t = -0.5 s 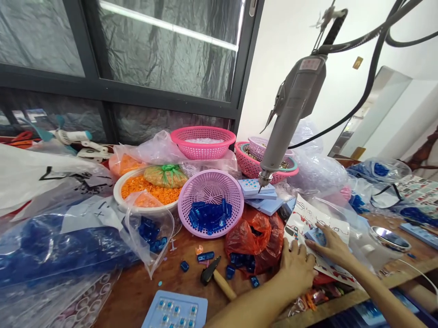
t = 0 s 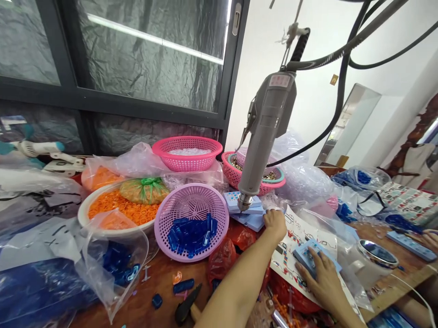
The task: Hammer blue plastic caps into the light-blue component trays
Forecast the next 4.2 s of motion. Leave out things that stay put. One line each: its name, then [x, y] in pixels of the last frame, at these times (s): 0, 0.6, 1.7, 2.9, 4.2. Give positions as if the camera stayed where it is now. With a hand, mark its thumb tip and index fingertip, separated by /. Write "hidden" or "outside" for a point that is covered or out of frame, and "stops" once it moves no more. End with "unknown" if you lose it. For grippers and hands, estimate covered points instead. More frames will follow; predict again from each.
light-blue component tray: hidden [286, 200] [286, 228] [285, 245] [285, 245]
small wooden-handled hammer: [192, 308] [192, 308] [192, 308] [192, 308] [209, 314]
left hand: [288, 220]/[281, 214] [287, 202]/[287, 197] [283, 236]/[289, 232] outside outside
right hand: [300, 263]/[306, 250] [300, 262]/[305, 249] [310, 264]/[310, 256] outside outside/[231, 322]

